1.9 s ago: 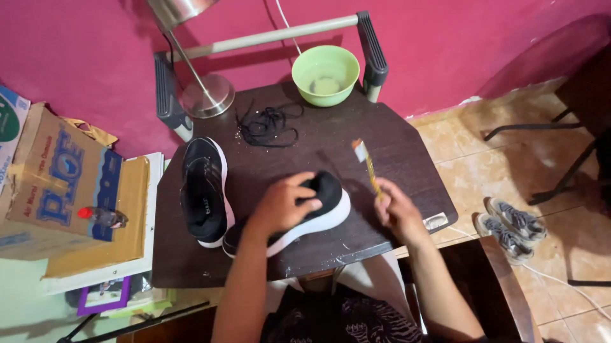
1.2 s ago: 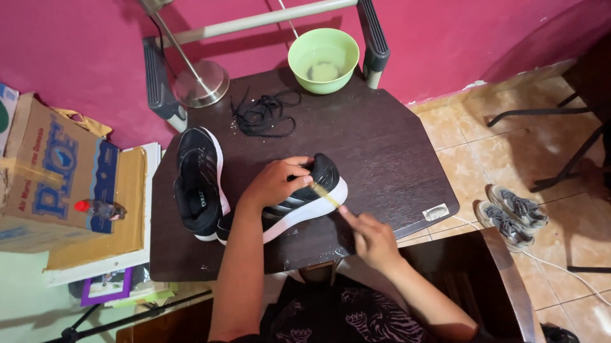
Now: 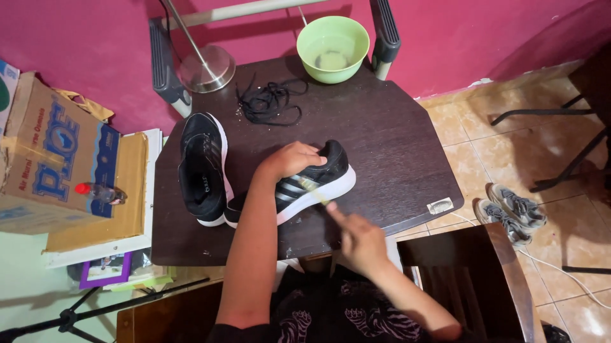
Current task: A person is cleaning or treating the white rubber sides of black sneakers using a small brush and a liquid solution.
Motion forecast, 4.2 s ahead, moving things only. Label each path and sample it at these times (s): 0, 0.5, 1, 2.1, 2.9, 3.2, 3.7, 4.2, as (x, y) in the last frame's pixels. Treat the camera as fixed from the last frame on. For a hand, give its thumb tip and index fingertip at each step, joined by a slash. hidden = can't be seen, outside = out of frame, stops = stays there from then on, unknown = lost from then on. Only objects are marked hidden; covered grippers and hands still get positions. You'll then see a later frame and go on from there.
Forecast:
black sneaker with white sole: (295, 189) (293, 185) (293, 186) (295, 185) (298, 187) (302, 198) (310, 199) (310, 202)
yellow toothbrush: (322, 198) (347, 188) (371, 177) (350, 175) (369, 164) (362, 179) (362, 187) (366, 189)
left hand: (327, 162)/(325, 161) (331, 161)/(323, 160) (331, 161)/(323, 160) (331, 160)/(322, 158) (325, 164)/(321, 168) (325, 172)/(320, 173) (331, 181)/(330, 184) (332, 191)/(333, 192)
right hand: (345, 229)/(329, 209) (366, 218)/(352, 198) (390, 200)/(381, 177) (382, 173)/(360, 174) (391, 186)/(378, 170) (371, 211)/(364, 191) (368, 220)/(365, 197) (372, 225)/(371, 197)

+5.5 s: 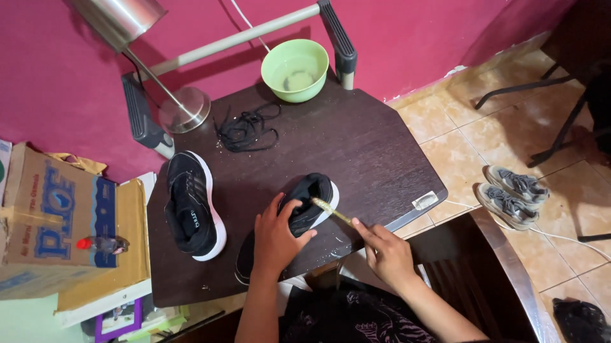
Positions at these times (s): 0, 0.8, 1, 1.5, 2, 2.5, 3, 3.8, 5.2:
yellow toothbrush: (340, 215) (329, 221) (337, 216) (326, 201) (306, 222) (331, 188) (350, 180) (345, 187) (342, 208)
left hand: (314, 233)/(300, 206) (313, 230)/(276, 185) (312, 231)/(280, 188) (311, 230)/(277, 195) (314, 229)/(279, 200) (315, 228)/(280, 203) (313, 229)/(279, 203) (316, 232)/(277, 198) (271, 253)/(263, 223)
right hand: (369, 240)/(357, 221) (360, 252)/(341, 230) (368, 243)/(349, 227) (350, 234)/(334, 211) (334, 248)/(312, 228) (364, 213)/(343, 198) (379, 210)/(363, 202) (366, 222)/(356, 199) (369, 218)/(356, 218)

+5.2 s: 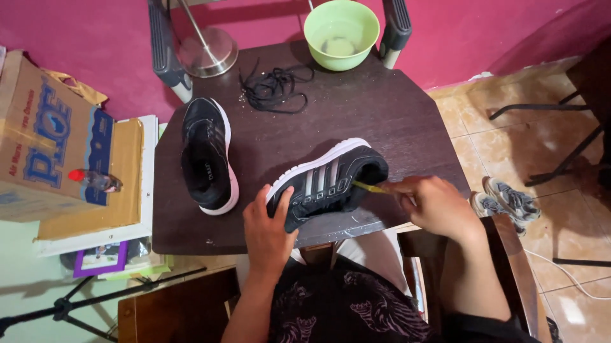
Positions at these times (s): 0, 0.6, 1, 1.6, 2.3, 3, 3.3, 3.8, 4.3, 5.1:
yellow toothbrush: (374, 189) (364, 206) (359, 201) (380, 190) (381, 175) (378, 175) (372, 183) (368, 189) (377, 186) (391, 185)
left hand: (288, 221)/(291, 188) (292, 211)/(298, 186) (297, 214)/(297, 181) (299, 219)/(296, 186) (300, 217)/(295, 182) (299, 212)/(293, 182) stops
right hand: (402, 204)/(387, 201) (376, 207)/(364, 207) (366, 204)/(353, 199) (395, 191)/(385, 186) (398, 172)/(388, 166) (398, 169)/(387, 166) (381, 183)/(368, 180) (366, 193)/(355, 192) (374, 183)/(361, 189) (423, 185)/(405, 191)

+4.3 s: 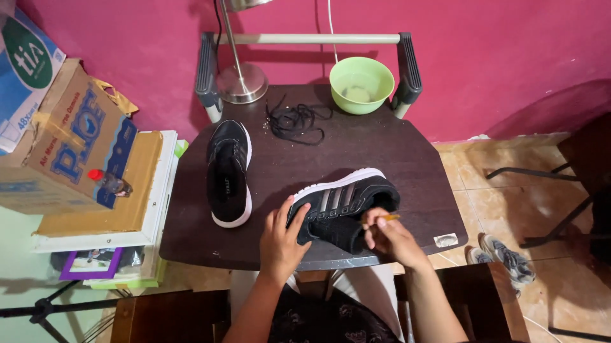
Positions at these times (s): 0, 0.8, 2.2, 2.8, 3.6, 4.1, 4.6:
black sneaker with white sole: (341, 205) (343, 206) (342, 203) (342, 202) (342, 197) (349, 188) (349, 183)
yellow toothbrush: (382, 219) (395, 221) (398, 215) (388, 226) (378, 203) (374, 195) (386, 182)
left hand: (305, 239)/(308, 206) (304, 235)/(310, 204) (305, 241)/(308, 200) (305, 240)/(308, 201) (304, 229)/(307, 193) (312, 220)/(316, 189) (315, 213)/(322, 186)
right hand: (380, 216)/(367, 221) (425, 224)/(407, 229) (412, 242)/(398, 229) (405, 246)/(392, 240) (385, 206)/(392, 202) (386, 188)/(388, 199) (395, 175)/(394, 182)

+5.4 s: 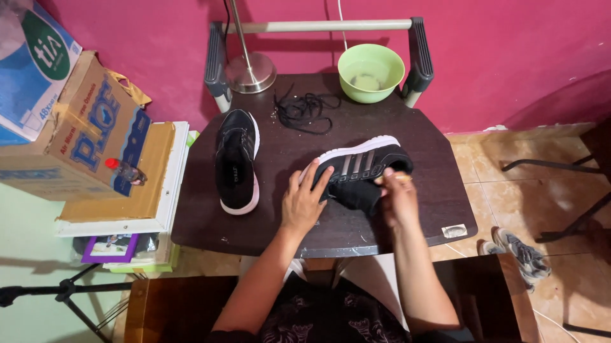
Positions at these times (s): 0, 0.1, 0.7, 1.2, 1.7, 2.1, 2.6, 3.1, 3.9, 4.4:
black sneaker with white sole: (359, 171) (358, 171) (359, 173) (359, 172) (354, 172) (356, 174) (355, 178) (352, 191) stops
yellow toothbrush: (387, 178) (395, 176) (387, 184) (393, 181) (394, 179) (389, 186) (386, 190) (484, 179) (388, 72) (386, 76)
left hand: (322, 198)/(331, 169) (321, 198)/(331, 170) (321, 192)/(327, 173) (321, 193)/(325, 176) (318, 193)/(322, 176) (319, 192)/(322, 173) (316, 196)/(318, 172) (317, 211)/(306, 184) (307, 211)/(305, 190) (308, 210)/(305, 190)
right hand: (389, 172)/(390, 181) (403, 168)/(403, 178) (384, 175)/(383, 181) (402, 172)/(391, 182) (406, 173)/(401, 175) (388, 180)/(385, 182) (390, 184)/(386, 187) (509, 213)/(506, 198) (395, 86)/(396, 79) (394, 81)/(392, 78)

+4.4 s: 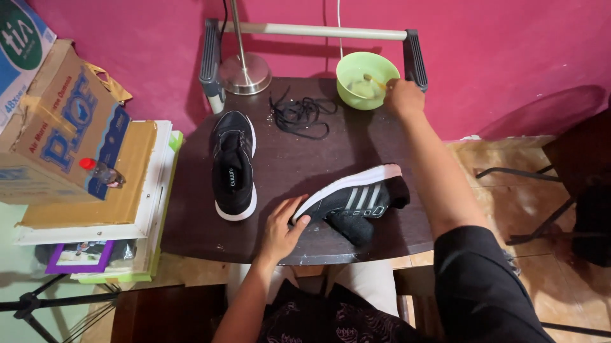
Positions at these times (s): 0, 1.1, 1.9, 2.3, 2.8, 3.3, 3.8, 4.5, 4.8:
yellow toothbrush: (381, 85) (398, 73) (392, 73) (384, 79) (377, 168) (324, 227) (375, 197) (359, 210) (354, 206)
left hand: (309, 216)/(305, 195) (310, 218)/(305, 196) (318, 225)/(305, 196) (316, 221)/(306, 194) (316, 221)/(306, 194) (315, 222)/(307, 198) (316, 223)/(305, 198) (322, 218)/(311, 186) (324, 215)/(316, 192)
right hand: (389, 90)/(386, 87) (406, 96)/(405, 81) (400, 101)/(394, 78) (394, 104)/(388, 85) (395, 206)/(378, 185) (345, 260)/(334, 234) (387, 234)/(382, 209) (371, 248)/(361, 222) (366, 248)/(360, 224)

